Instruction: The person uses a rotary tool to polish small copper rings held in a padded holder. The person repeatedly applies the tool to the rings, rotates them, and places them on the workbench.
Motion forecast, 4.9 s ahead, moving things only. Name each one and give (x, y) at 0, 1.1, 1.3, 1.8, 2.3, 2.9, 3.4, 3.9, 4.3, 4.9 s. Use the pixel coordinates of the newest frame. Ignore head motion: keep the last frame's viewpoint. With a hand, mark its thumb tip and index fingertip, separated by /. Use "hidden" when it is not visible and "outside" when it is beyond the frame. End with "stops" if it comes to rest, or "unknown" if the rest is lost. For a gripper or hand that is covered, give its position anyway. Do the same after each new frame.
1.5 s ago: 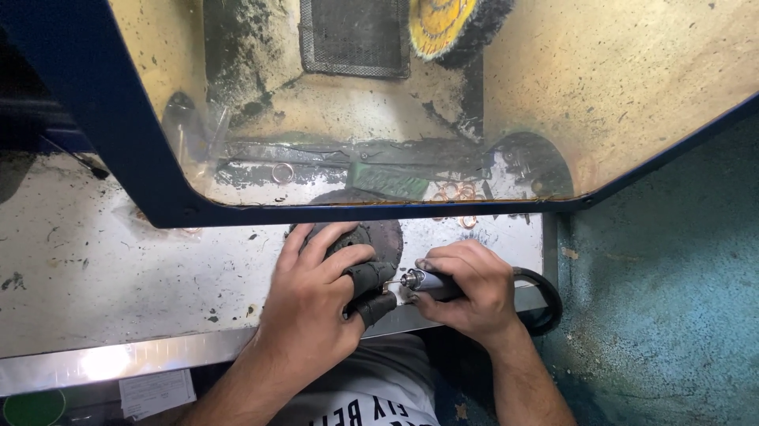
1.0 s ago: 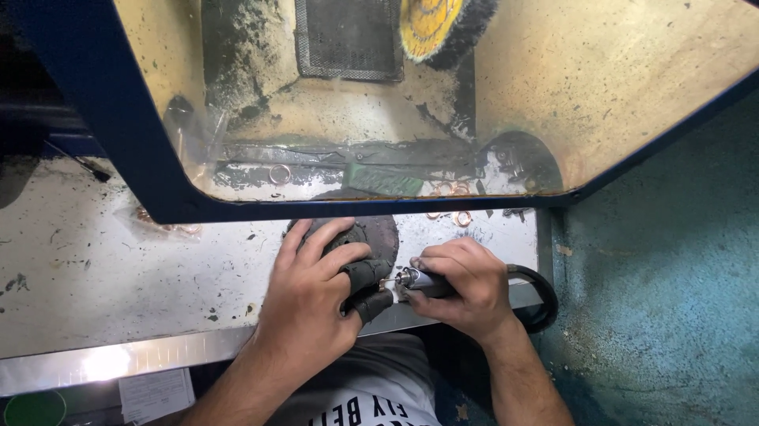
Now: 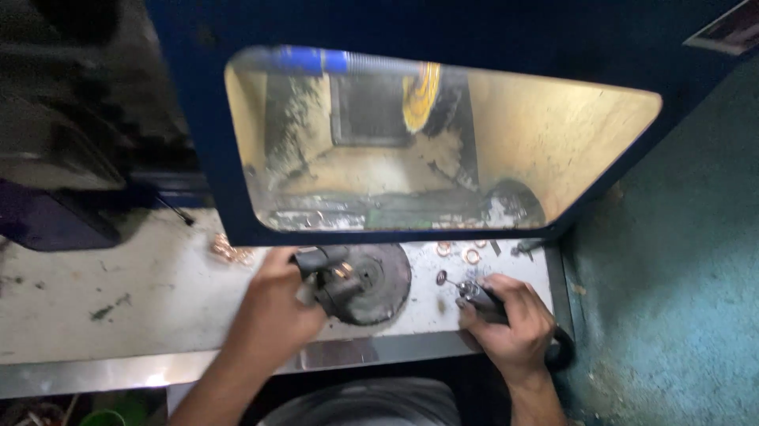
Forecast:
handheld rotary tool: (484, 299) (514, 252) (507, 247) (478, 274) (418, 299) (432, 283) (445, 283) (446, 274) (442, 281) (437, 255)
small copper ring: (344, 271) hidden hidden hidden (300, 224) stops
left hand: (327, 300)/(341, 256) (340, 331)/(332, 309) (334, 333)/(327, 308) (335, 336)/(331, 309) (337, 339)/(331, 308) (398, 325)/(382, 306) (386, 326)/(373, 313) (374, 331)/(369, 311) (379, 329)/(366, 317) (399, 323)/(375, 307)
right hand: (461, 303)/(483, 285) (497, 254)/(515, 251) (491, 241)/(497, 226) (458, 288)/(463, 271) (394, 309)/(396, 291) (408, 308)/(425, 262) (406, 312)/(436, 261) (404, 306)/(443, 253) (399, 312)/(440, 261) (422, 254)/(450, 263)

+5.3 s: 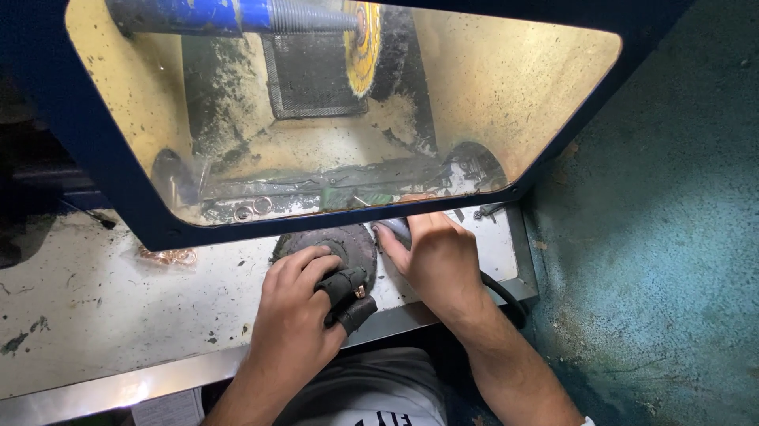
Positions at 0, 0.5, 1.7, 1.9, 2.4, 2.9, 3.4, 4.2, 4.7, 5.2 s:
handheld rotary tool: (400, 227) (430, 262) (403, 281) stops
left hand: (366, 303)/(346, 285) (357, 307)/(337, 305) (351, 305)/(336, 306) (340, 311)/(330, 312) (343, 309)/(337, 306) (334, 313)/(332, 312) (334, 313)/(335, 307) (347, 306)/(336, 307) (340, 310)/(330, 313) (336, 310)/(331, 312)
right hand: (381, 227)/(409, 227) (415, 270)/(430, 247) (385, 294)/(396, 265) (385, 290)/(396, 261) (382, 292)/(395, 265) stops

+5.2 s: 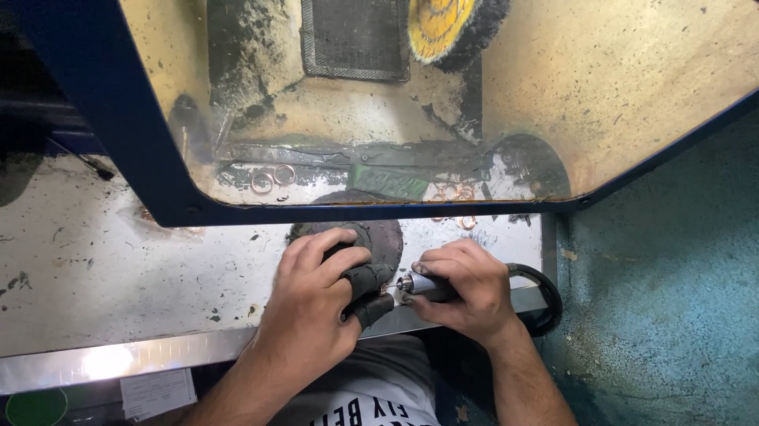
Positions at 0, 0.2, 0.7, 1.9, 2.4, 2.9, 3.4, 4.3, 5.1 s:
handheld rotary tool: (427, 284) (428, 281) (428, 282) (431, 283) (430, 283) (443, 288) (485, 267) (484, 267) (510, 231)
left hand: (353, 305)/(349, 306) (351, 308)/(345, 311) (349, 309)/(342, 314) (355, 306)/(343, 313) (361, 303)/(347, 309) (382, 301)/(353, 302) (362, 304)/(349, 302) (245, 228)/(236, 218) (290, 276)/(278, 227)
right hand: (407, 297)/(423, 267) (408, 292)/(424, 264) (407, 292)/(424, 263) (410, 292)/(428, 264) (409, 291)/(426, 264) (419, 295)/(436, 268) (462, 271)/(492, 254) (463, 265)/(484, 248) (490, 231)/(509, 226)

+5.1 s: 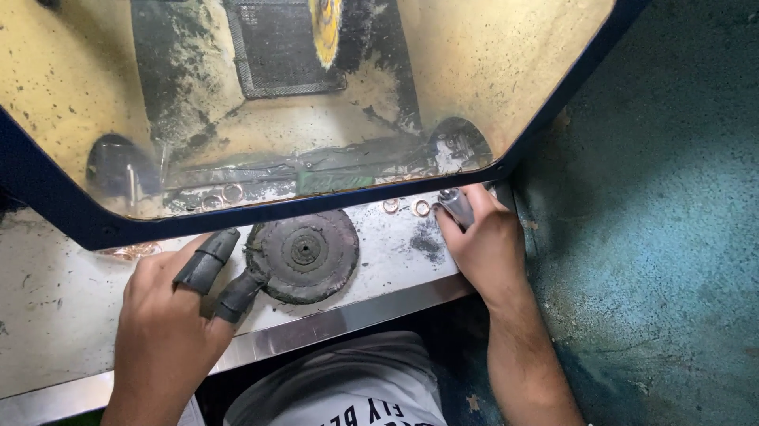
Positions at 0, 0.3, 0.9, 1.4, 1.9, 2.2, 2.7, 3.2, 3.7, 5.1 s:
handheld rotary tool: (458, 208) (449, 209) (360, 257) (389, 244) (393, 242) (402, 218) (391, 217) (406, 247) (390, 270) (385, 268)
small copper ring: (422, 208) (426, 215) (342, 276) (343, 281) stops
left hand: (247, 284)/(227, 240) (262, 313)/(236, 273) (292, 343)/(271, 313) (338, 297)/(317, 282) (338, 297)/(317, 284) (338, 296)/(315, 293) (343, 296)/(313, 296) (323, 309)/(307, 304) (318, 305)/(305, 308) (313, 312)/(305, 309)
right hand: (440, 212)/(456, 204) (432, 212)/(450, 211) (348, 280)/(350, 244) (357, 273)/(373, 224) (364, 266)/(399, 224) (384, 222)/(406, 203) (379, 219)/(407, 216) (395, 258)/(407, 231) (368, 281)/(384, 255) (365, 283)/(381, 251)

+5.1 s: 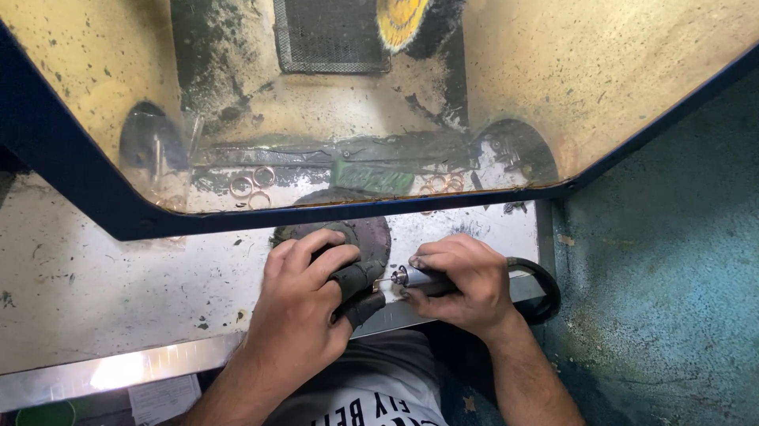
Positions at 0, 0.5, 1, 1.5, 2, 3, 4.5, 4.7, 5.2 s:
handheld rotary tool: (422, 278) (419, 280) (418, 281) (419, 277) (416, 278) (416, 278) (424, 280) (463, 265) (462, 256)
left hand: (340, 314)/(332, 311) (349, 303)/(340, 301) (352, 302)/(346, 295) (344, 307)/(339, 305) (342, 309)/(333, 310) (340, 306)/(336, 305) (339, 310)/(333, 308) (370, 300)/(337, 304) (357, 305)/(336, 299)
right hand: (399, 291)/(420, 260) (401, 292)/(418, 263) (399, 292)/(415, 264) (400, 290)/(416, 259) (399, 290)/(414, 261) (400, 289)/(415, 260) (402, 290)/(419, 264) (428, 277)/(470, 251) (440, 263)/(468, 246)

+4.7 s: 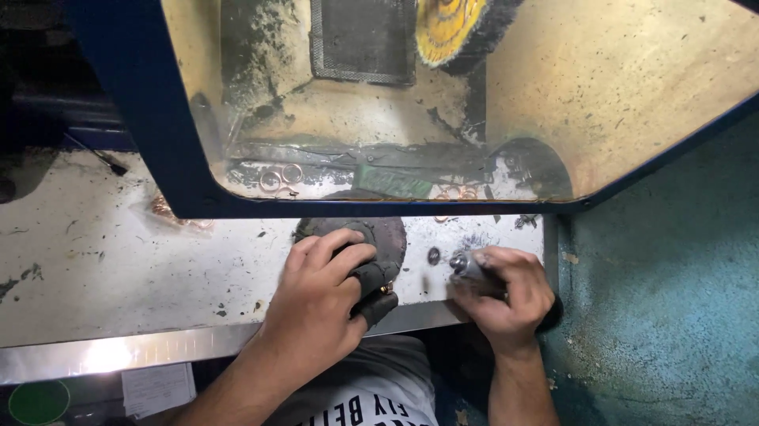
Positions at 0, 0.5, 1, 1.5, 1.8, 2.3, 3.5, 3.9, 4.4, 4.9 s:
handheld rotary tool: (477, 272) (477, 263) (481, 266) (492, 265) (529, 212) (462, 244) (454, 260) (451, 258) (447, 257) (450, 230)
small copper ring: hidden hidden hidden hidden hidden (433, 248) (395, 287) (394, 290) (387, 287) (389, 285)
left hand: (386, 299)/(353, 301) (372, 303)/(352, 296) (267, 226)/(263, 189) (272, 266)/(232, 250) (341, 320)/(333, 279) (342, 316)/(333, 274) (368, 306)/(361, 295) (378, 301)/(367, 287) (388, 299)/(367, 286) (396, 299)/(379, 276)
right hand: (442, 281)/(484, 259) (455, 268)/(482, 254) (462, 268)/(483, 252) (473, 265)/(496, 249) (508, 204)/(526, 181) (447, 264)/(448, 221) (400, 292)/(446, 241) (399, 288)/(443, 236) (395, 289)/(441, 235) (433, 229)/(458, 227)

